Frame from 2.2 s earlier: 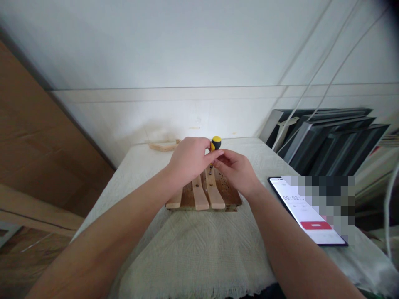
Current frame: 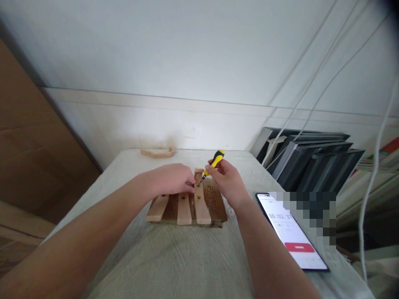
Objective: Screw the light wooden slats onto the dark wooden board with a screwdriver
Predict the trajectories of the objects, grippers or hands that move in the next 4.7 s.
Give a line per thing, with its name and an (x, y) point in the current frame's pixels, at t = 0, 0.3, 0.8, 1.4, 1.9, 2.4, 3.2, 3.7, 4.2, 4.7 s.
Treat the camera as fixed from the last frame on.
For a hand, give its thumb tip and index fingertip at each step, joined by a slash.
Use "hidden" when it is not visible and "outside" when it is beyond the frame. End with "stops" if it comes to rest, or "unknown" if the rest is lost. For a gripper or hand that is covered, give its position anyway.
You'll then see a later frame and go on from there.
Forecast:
left hand: (193, 191)/(188, 196) (191, 192)/(190, 196) (200, 197)/(188, 196) stops

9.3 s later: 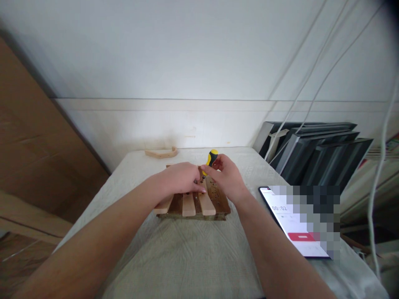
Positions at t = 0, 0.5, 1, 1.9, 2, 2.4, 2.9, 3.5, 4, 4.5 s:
yellow and black screwdriver: (210, 163) (209, 162) (207, 162) (217, 170) (217, 170) (211, 164) (210, 163) (210, 163) (227, 158) (226, 159)
left hand: (204, 191)/(195, 189) (204, 190)/(194, 190) (204, 191)/(194, 190) (204, 191)/(194, 190) (204, 191)/(194, 190) (204, 191)/(194, 191) (204, 192)/(194, 191) (204, 191)/(193, 191) (205, 192)/(191, 191) (196, 178)/(202, 184)
right hand: (202, 166)/(210, 164) (204, 166)/(207, 165) (204, 165)/(207, 164) (206, 168)/(212, 167) (209, 172)/(214, 167) (204, 169)/(204, 162) (201, 168)/(208, 169) (204, 168)/(208, 171) (218, 158)/(219, 164) (218, 157)/(219, 163)

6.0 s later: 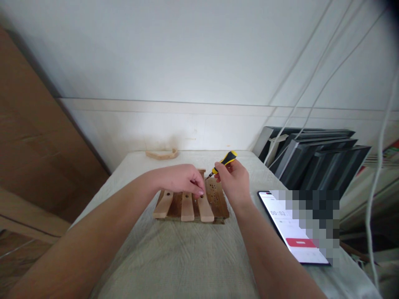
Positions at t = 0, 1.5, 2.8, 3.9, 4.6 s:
yellow and black screwdriver: (223, 164) (213, 171) (216, 172) stops
left hand: (202, 196)/(201, 201) (197, 202)/(193, 196) (197, 203)/(196, 201) stops
right hand: (217, 162)/(217, 167) (206, 175)/(207, 179) (210, 179)/(206, 176) (207, 178)/(207, 175) (215, 176)/(210, 170)

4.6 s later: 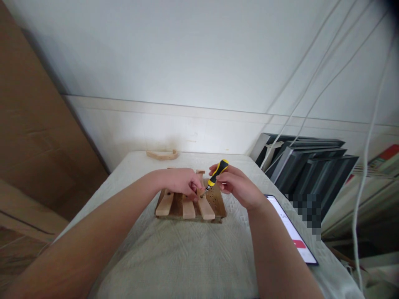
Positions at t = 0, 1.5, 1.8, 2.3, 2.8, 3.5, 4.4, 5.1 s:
right hand: (214, 177)/(210, 172) (213, 170)/(207, 169) (207, 175)/(209, 176) (208, 177)/(208, 179) (206, 180)/(209, 182) (212, 178)/(208, 174) (209, 178)/(210, 174) (207, 180)/(212, 174)

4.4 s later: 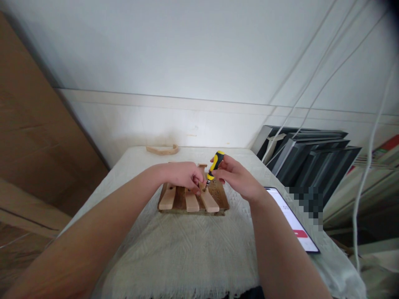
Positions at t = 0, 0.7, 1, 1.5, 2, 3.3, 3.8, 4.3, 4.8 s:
right hand: (212, 171)/(212, 167) (210, 173)/(215, 167) (212, 176)/(208, 167) (214, 172)/(209, 168) (215, 175)/(211, 172) (214, 170)/(213, 174) (210, 169)/(209, 167) (208, 172)/(207, 172) (209, 169)/(205, 171)

